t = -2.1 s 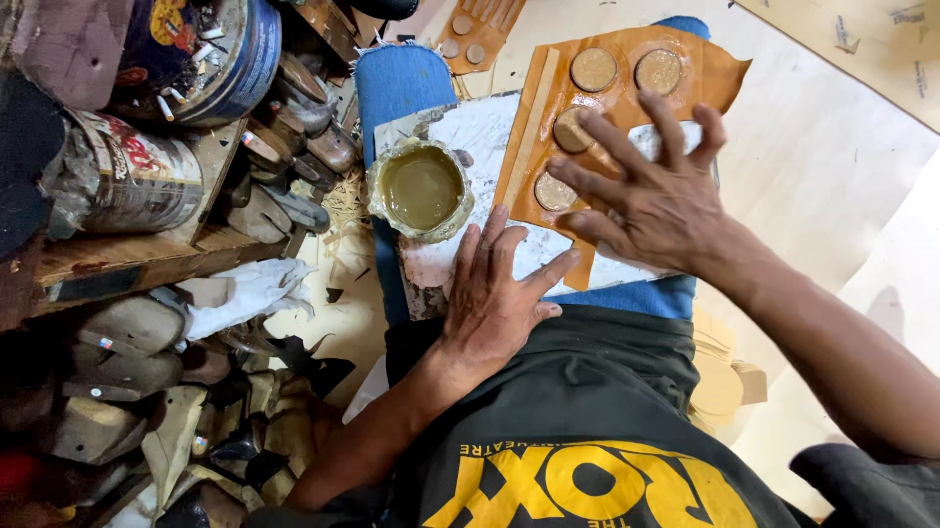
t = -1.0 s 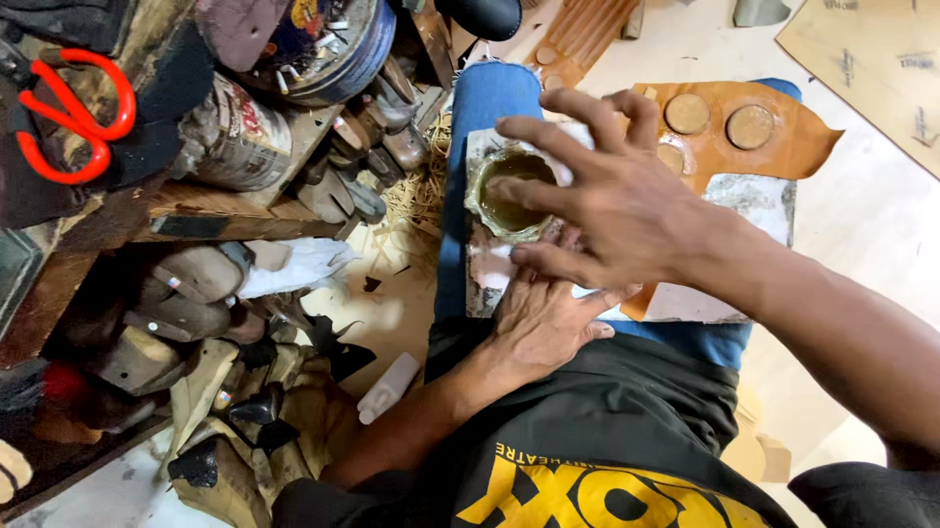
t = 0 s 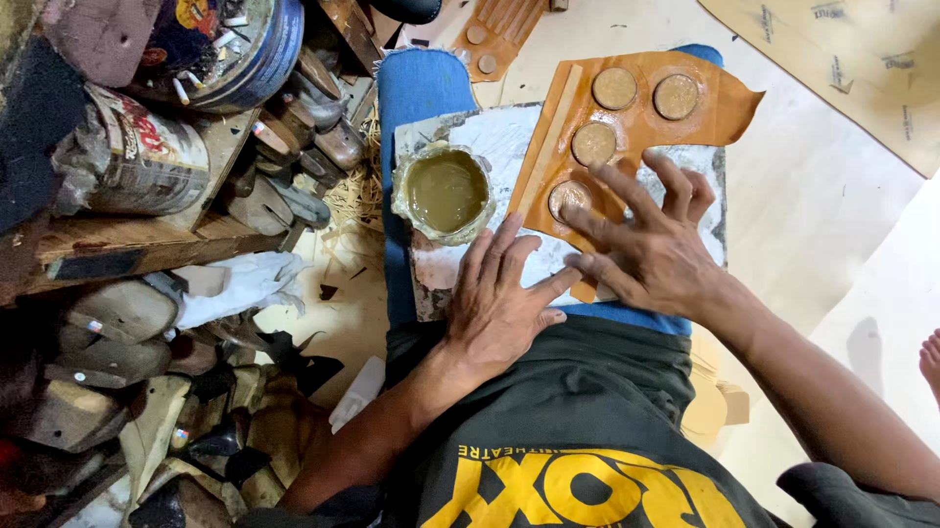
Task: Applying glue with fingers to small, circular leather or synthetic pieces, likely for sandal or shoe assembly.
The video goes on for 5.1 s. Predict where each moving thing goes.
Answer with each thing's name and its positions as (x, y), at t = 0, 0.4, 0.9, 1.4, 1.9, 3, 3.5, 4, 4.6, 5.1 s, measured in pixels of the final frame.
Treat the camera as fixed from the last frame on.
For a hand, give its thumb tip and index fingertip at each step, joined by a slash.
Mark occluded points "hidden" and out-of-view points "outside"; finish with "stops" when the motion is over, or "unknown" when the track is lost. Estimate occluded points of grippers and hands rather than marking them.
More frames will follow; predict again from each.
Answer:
orange leather piece with four round discs: (611, 132) (609, 132) (607, 134) (611, 133) (615, 133) (620, 153) (616, 150) (613, 154) (623, 168) (645, 165)
left hand: (555, 318)/(576, 270) (557, 318)/(580, 265) (554, 316)/(575, 266) (555, 315)/(579, 267) (556, 315)/(579, 266) (555, 319)/(577, 273) (548, 335)/(567, 284) (543, 339)/(566, 283) (540, 333)/(566, 282) (552, 335)/(568, 281)
right hand: (579, 262)/(564, 214) (570, 245)/(557, 179) (580, 252)/(542, 210) (598, 232)/(574, 191) (611, 234)/(588, 193) (597, 248)/(598, 211) (566, 242)/(541, 218) (612, 264)/(573, 242) (599, 246)/(586, 216) (627, 221)/(616, 194)

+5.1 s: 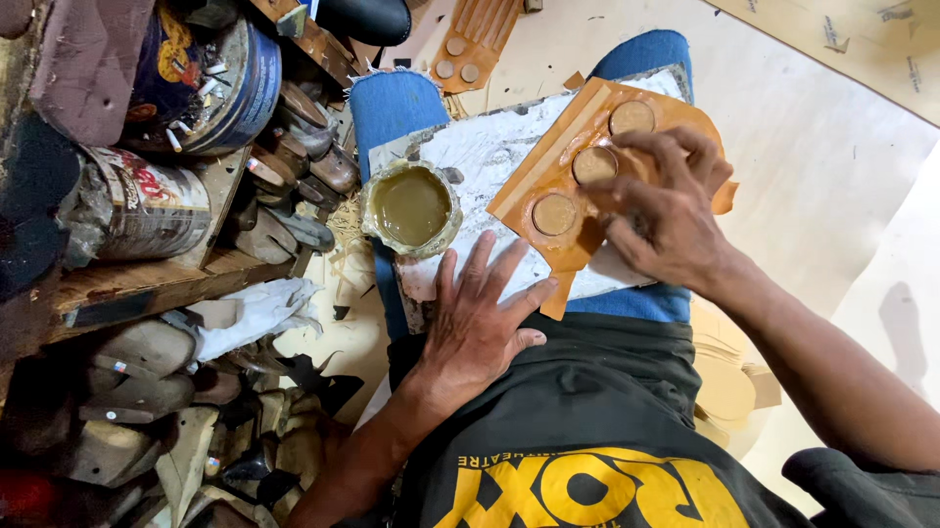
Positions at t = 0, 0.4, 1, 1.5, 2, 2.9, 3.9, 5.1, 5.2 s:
orange leather piece with four round discs: (614, 158) (609, 165) (609, 165) (624, 167) (626, 170) (625, 205) (589, 202) (537, 227) (530, 228)
left hand: (544, 336)/(553, 281) (544, 334)/(548, 279) (533, 335)/(542, 285) (562, 330)/(549, 283) (558, 294)/(554, 298) (570, 111)/(580, 94) (515, 299)/(520, 251) (468, 298)/(466, 273) (469, 297)/(467, 272)
right hand: (604, 215)/(589, 190) (550, 260)/(542, 196) (564, 273)/(529, 227) (725, 165)/(786, 95) (756, 172)/(797, 109) (610, 324)/(671, 247) (720, 216)/(837, 141) (435, 248)/(435, 197) (445, 270)/(479, 232)

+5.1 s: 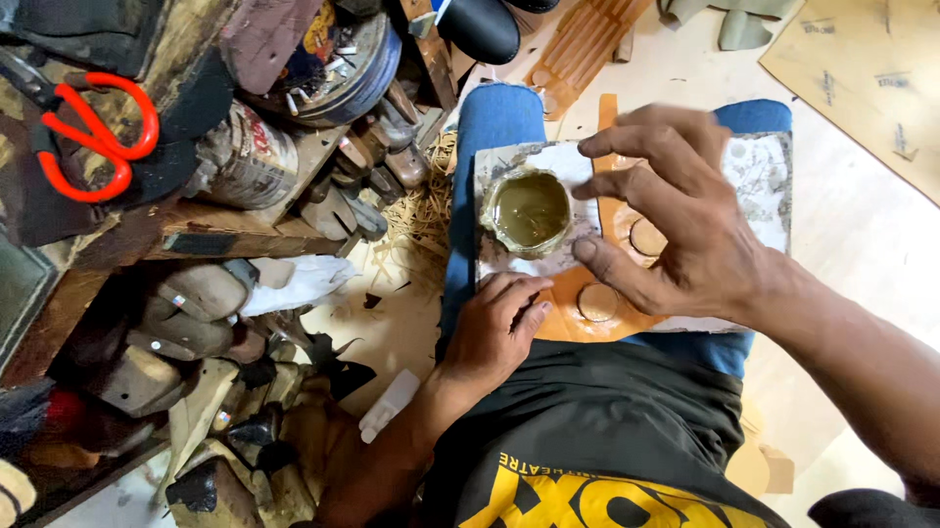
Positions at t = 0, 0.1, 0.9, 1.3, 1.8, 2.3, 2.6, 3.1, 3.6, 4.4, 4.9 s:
left hand: (545, 305)/(548, 281) (546, 305)/(549, 281) (551, 315)/(562, 297) (550, 313)/(559, 297) (546, 310)/(550, 297) (544, 308)/(550, 297) (544, 310)/(550, 298) (544, 311)/(549, 300) (540, 307)/(545, 294) (541, 307)/(546, 295) (540, 306)/(552, 298)
right hand: (578, 240)/(584, 196) (567, 265)/(598, 239) (727, 203)/(693, 152) (728, 195)/(688, 149) (707, 237)/(695, 218) (740, 303)/(705, 270) (740, 317)/(705, 287) (703, 235)/(699, 178) (687, 246)/(677, 187) (706, 327)/(713, 280) (711, 303)/(705, 211)

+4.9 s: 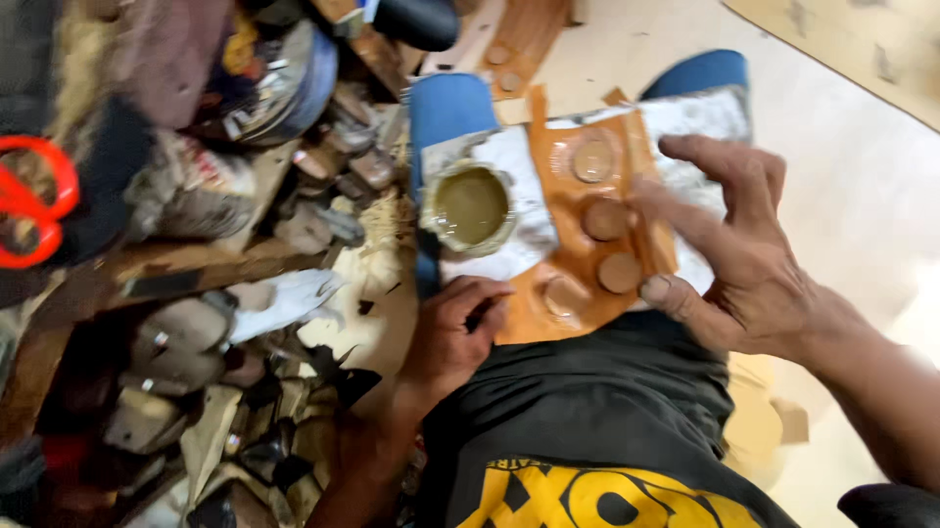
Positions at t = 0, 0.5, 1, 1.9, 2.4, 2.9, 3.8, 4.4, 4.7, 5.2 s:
orange leather piece with four round discs: (596, 235) (575, 231) (578, 237) (595, 236) stops
right hand: (651, 287)/(636, 190) (475, 270)/(474, 199) (521, 262)/(541, 224) (641, 146)/(612, 122) (682, 222)/(630, 198) (670, 279)/(652, 270) (640, 243)/(640, 196) (621, 177)/(633, 124) (611, 173)/(619, 119) (627, 161)/(627, 122)

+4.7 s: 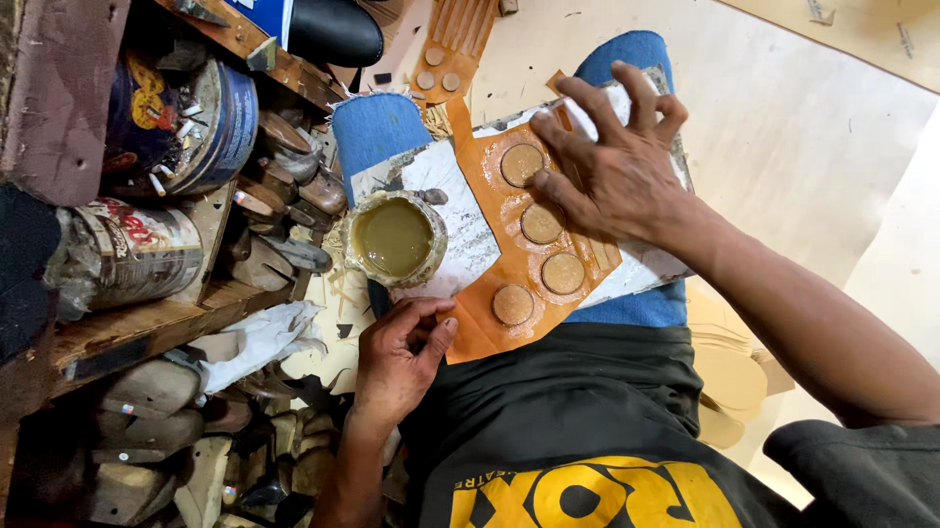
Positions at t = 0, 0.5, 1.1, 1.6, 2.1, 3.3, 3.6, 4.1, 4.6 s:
left hand: (449, 321)/(453, 307) (450, 323)/(454, 309) (442, 323)/(445, 307) (439, 320)/(444, 308) (440, 318)/(447, 307) (438, 313)/(444, 299) stops
right hand: (535, 177)/(537, 118) (548, 163)/(545, 120) (559, 205)/(557, 143) (585, 317)/(576, 239) (645, 275)/(636, 197) (610, 167)/(578, 144) (600, 151)/(557, 115) (618, 217)/(581, 212) (634, 275)/(602, 284)

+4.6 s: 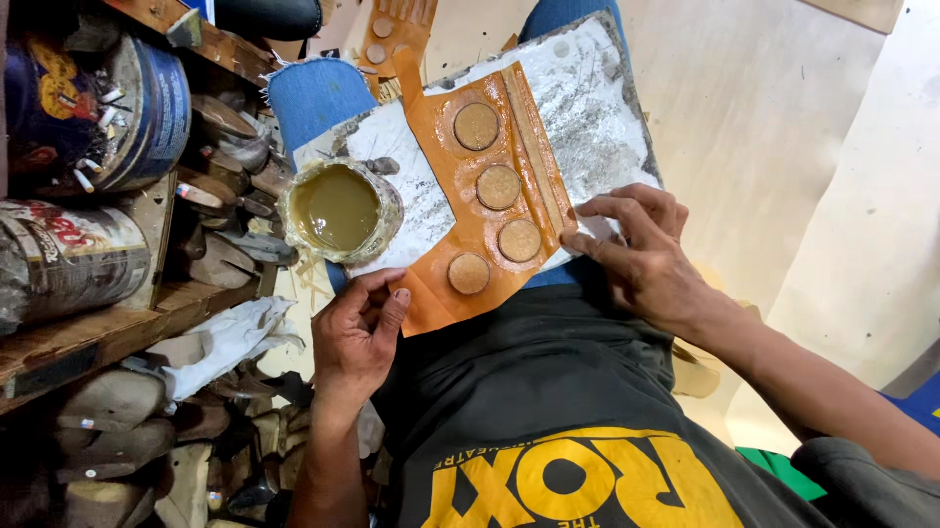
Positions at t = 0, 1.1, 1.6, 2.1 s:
right hand: (598, 233)/(567, 246) (558, 258)/(532, 210) (578, 284)/(563, 258) (587, 258)/(575, 218)

